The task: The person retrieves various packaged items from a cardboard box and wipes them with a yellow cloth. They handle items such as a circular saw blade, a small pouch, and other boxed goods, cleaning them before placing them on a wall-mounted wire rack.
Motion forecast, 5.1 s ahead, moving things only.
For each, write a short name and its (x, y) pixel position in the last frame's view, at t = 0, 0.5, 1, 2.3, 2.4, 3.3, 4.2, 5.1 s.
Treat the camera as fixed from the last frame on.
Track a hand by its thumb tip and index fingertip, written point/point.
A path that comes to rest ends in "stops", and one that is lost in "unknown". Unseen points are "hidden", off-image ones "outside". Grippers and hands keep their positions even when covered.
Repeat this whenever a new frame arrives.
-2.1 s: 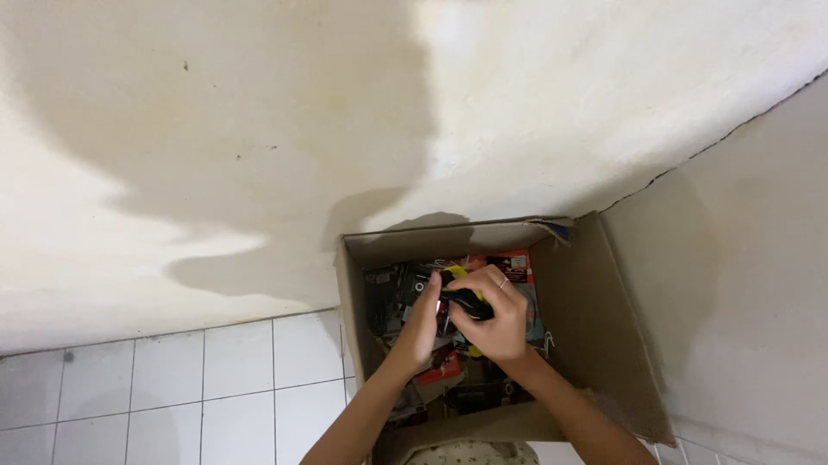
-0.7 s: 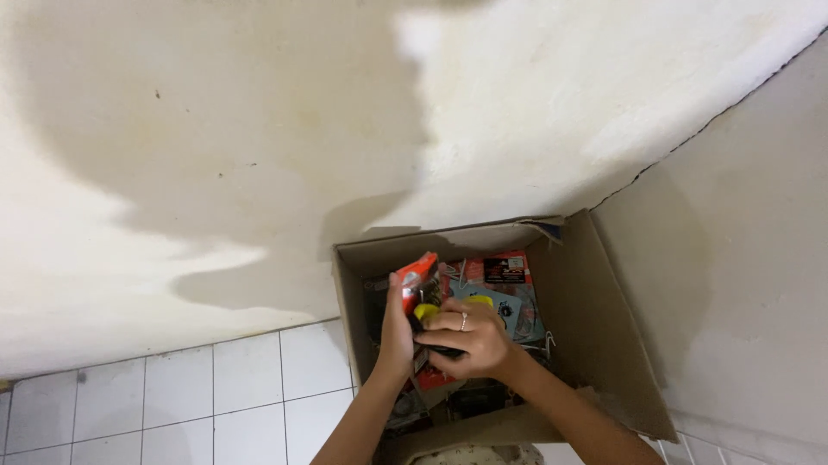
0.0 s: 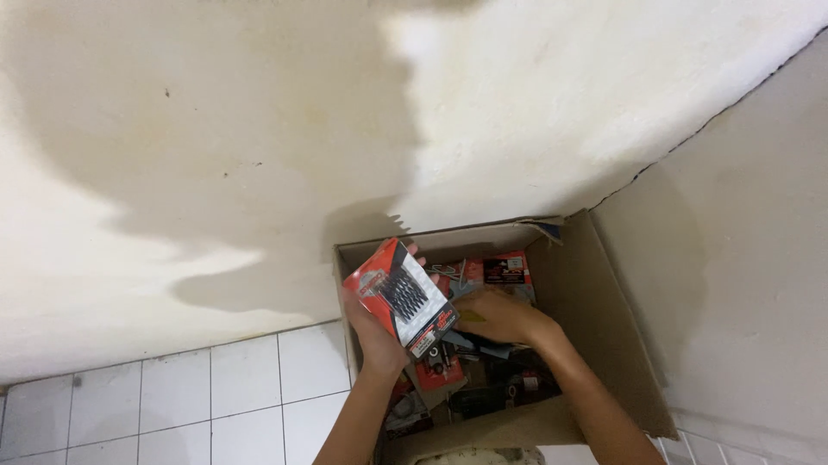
orange and white blister pack of springs: (400, 297) (409, 286) (473, 339) outside outside outside outside outside
yellow cloth with black edging: (476, 323) (485, 308) stops
left hand: (334, 278)/(385, 243) (357, 268)/(384, 239) (437, 333)/(453, 328) outside outside outside outside outside
right hand: (458, 319)/(449, 316) (472, 344)/(458, 328) (541, 439)/(544, 415) outside outside outside outside outside

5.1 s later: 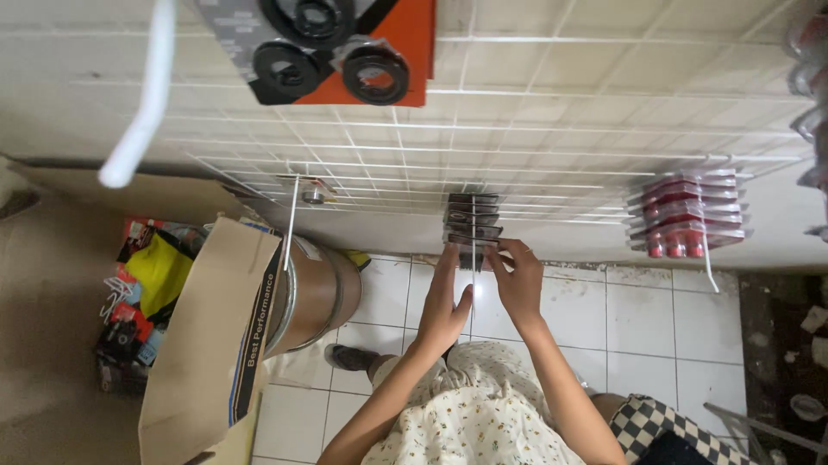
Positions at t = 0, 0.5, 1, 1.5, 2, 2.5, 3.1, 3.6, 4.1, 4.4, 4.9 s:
yellow cloth with black edging: (158, 273) (158, 273) (158, 273) (158, 273) (166, 295) (168, 294) (242, 287) (268, 290) (167, 323) (164, 340) (127, 321)
black and red blister pack with metal parts: hidden hidden (188, 349) (188, 349) (188, 349) (188, 349) (188, 349) (188, 349) (69, 381) (30, 404) outside
left hand: (471, 287)/(456, 246) (381, 326)/(381, 304) (129, 454)/(132, 464) outside outside outside outside outside outside outside outside
right hand: (487, 248)/(491, 243) (449, 300)/(454, 293) (223, 375)/(210, 393) outside (107, 290)/(90, 310) (121, 303)/(108, 305) (172, 328)/(191, 312) (205, 326)/(215, 313) (78, 350)/(90, 348) (76, 367)/(83, 364) (52, 361)/(61, 352)

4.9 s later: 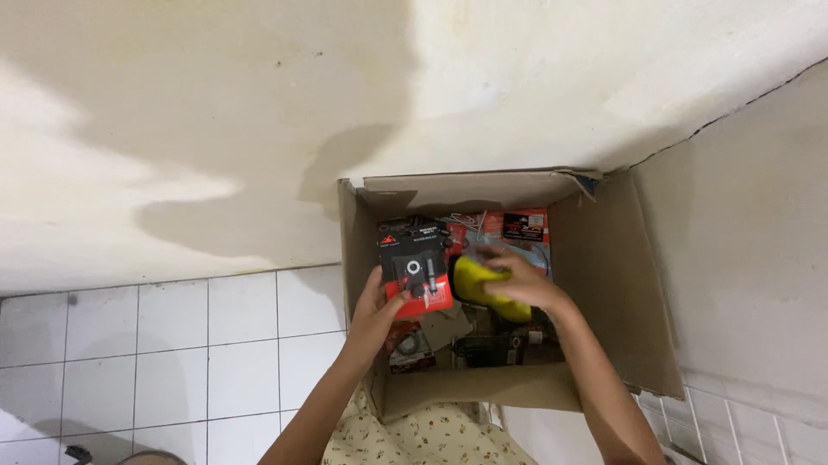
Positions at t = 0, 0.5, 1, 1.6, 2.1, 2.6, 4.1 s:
yellow cloth with black edging: (489, 287) (483, 268) (472, 273) (485, 264) (477, 262) (479, 268) (474, 271)
black and red blister pack with metal parts: (415, 270) (425, 275) (431, 286) (436, 288) (437, 295) (440, 302) (435, 302)
left hand: (409, 294)/(400, 264) (411, 293)/(403, 263) (418, 301)/(414, 260) (426, 313)/(418, 267) (427, 315)/(423, 271) (430, 319)/(425, 274) (426, 324)/(425, 289)
right hand: (479, 288)/(480, 281) (481, 261)/(487, 246) (466, 276)/(457, 260) (463, 275)/(466, 248) (452, 281)/(449, 266) (454, 278)/(449, 266) (447, 282)/(440, 270)

